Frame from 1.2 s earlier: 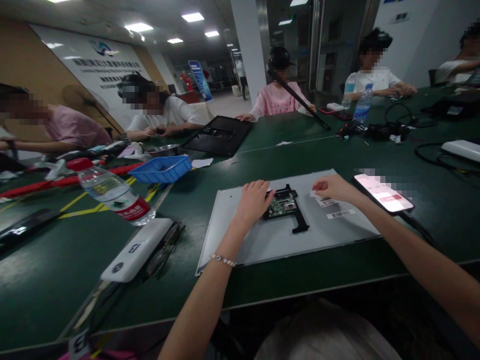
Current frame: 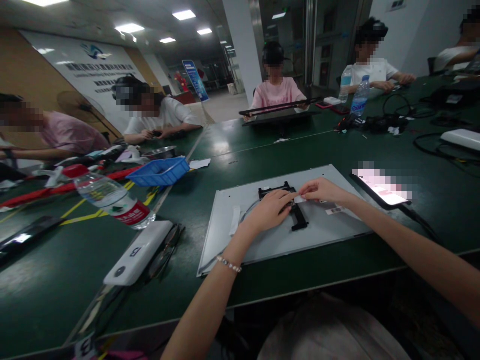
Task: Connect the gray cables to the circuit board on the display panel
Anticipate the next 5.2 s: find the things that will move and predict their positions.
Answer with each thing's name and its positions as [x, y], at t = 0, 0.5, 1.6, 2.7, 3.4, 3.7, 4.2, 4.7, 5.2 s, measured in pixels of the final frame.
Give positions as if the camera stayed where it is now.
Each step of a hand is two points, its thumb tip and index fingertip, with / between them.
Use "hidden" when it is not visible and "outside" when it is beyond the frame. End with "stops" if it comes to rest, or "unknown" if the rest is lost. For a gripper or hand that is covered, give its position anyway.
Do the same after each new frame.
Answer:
long white tape strip: [235, 220] [235, 220] hidden [236, 211] [247, 220] [247, 221] [249, 221] [246, 222] [243, 219]
left hand: [291, 207]/[301, 196] [292, 208]/[301, 204] [250, 189]/[255, 186] [237, 201]/[237, 200] [243, 213]/[243, 211] [244, 214]/[245, 212] [243, 217]/[247, 212] stops
right hand: [304, 199]/[299, 197] [301, 202]/[296, 200] [302, 204]/[296, 199] [303, 198]/[298, 199] [302, 198]/[297, 199] [303, 197]/[298, 198] [303, 195]/[298, 197] [299, 194]/[288, 191] [257, 239]/[247, 236]

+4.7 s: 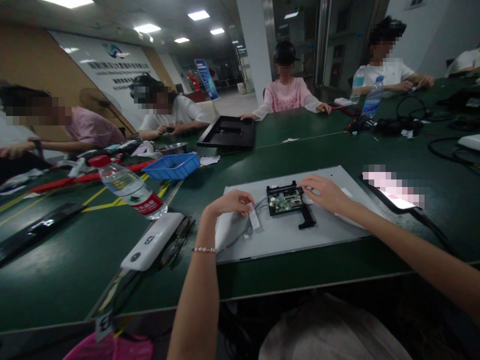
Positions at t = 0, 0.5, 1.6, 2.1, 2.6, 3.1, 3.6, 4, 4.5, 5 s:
right hand: [307, 192]/[296, 189] [264, 234]/[255, 230] [265, 233]/[257, 231] stops

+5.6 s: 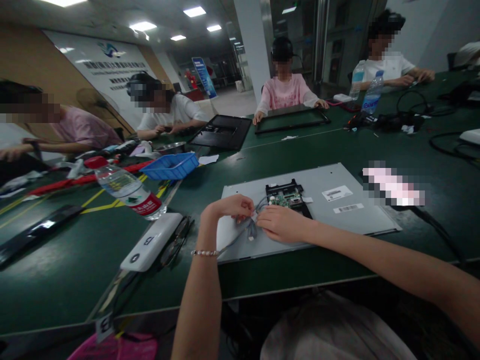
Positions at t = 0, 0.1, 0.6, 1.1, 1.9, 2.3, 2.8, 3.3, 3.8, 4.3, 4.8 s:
long white tape strip: [254, 216] [254, 216] [254, 215] [252, 213] [248, 204] [244, 203] stops
short white tape piece: [308, 199] [308, 199] [308, 199] [308, 199] [308, 199] [308, 199] [308, 199] [306, 197] [305, 196] [309, 192] [313, 188]
left hand: [251, 216]/[252, 217] [251, 216]/[251, 217] [251, 217]/[249, 217] [246, 204]/[237, 210] [241, 198]/[242, 199] [243, 189]/[244, 188] [266, 189]/[270, 184] [267, 186]/[271, 182] [274, 185]/[276, 183] [271, 182]/[274, 183] [279, 178]/[281, 180]
right hand: [264, 231]/[259, 228] [265, 231]/[260, 229] [265, 232]/[260, 230] [266, 234]/[266, 234] [266, 232]/[264, 231] [267, 232]/[264, 231] [266, 230]/[261, 227] [276, 211]/[269, 210] [307, 199]/[303, 196] [310, 191]/[310, 192] [315, 184]/[314, 186]

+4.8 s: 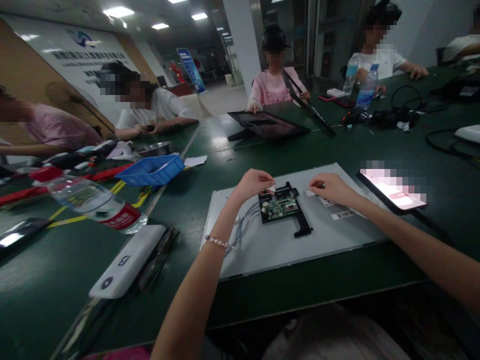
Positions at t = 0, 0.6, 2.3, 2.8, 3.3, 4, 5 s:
small white tape piece: [271, 187] [255, 191] [254, 201] [254, 201] [254, 201] hidden hidden
left hand: [274, 184]/[275, 186] [255, 190]/[255, 190] outside outside [318, 266]/[320, 267] [268, 205]/[264, 183] [262, 195]/[263, 183]

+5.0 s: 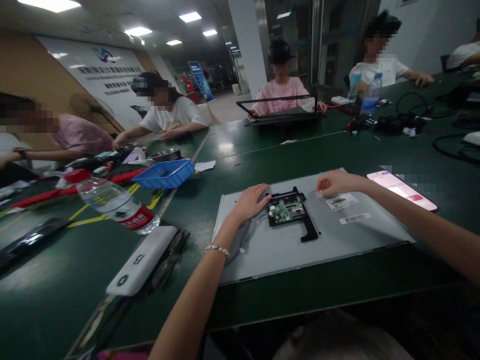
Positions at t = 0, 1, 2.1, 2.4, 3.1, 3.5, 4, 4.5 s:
short white tape piece: [320, 193] [313, 199] stops
small white tape piece: hidden hidden [261, 196] [265, 193] [274, 195] [275, 194] [276, 196] hidden
left hand: [270, 197]/[271, 187] [263, 194]/[270, 194] [259, 194]/[261, 195] [264, 191]/[266, 191] [274, 192]/[275, 193] [275, 194]/[276, 193] [276, 195]/[276, 197] [274, 195]/[275, 199]

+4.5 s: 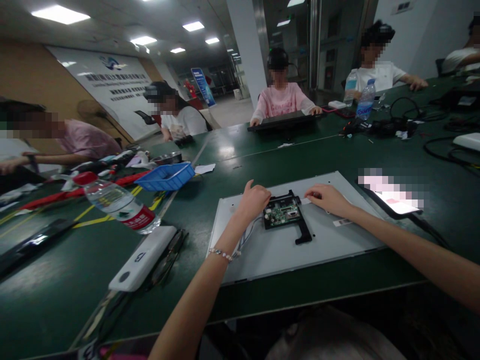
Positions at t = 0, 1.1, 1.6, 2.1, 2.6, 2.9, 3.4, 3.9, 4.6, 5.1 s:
short white tape piece: [305, 200] [303, 207] [303, 210] stops
left hand: [268, 196]/[270, 200] [295, 209]/[303, 203] [299, 217]/[305, 215] [300, 219]/[305, 216] [299, 219]/[306, 217] [300, 219]/[306, 213] [243, 205]/[247, 200] [234, 216]/[237, 208] [233, 212]/[236, 215] [235, 223]/[237, 215]
right hand: [310, 198]/[305, 199] [305, 205]/[302, 205] [306, 208]/[302, 209] [306, 212]/[300, 209] [306, 210]/[301, 208] stops

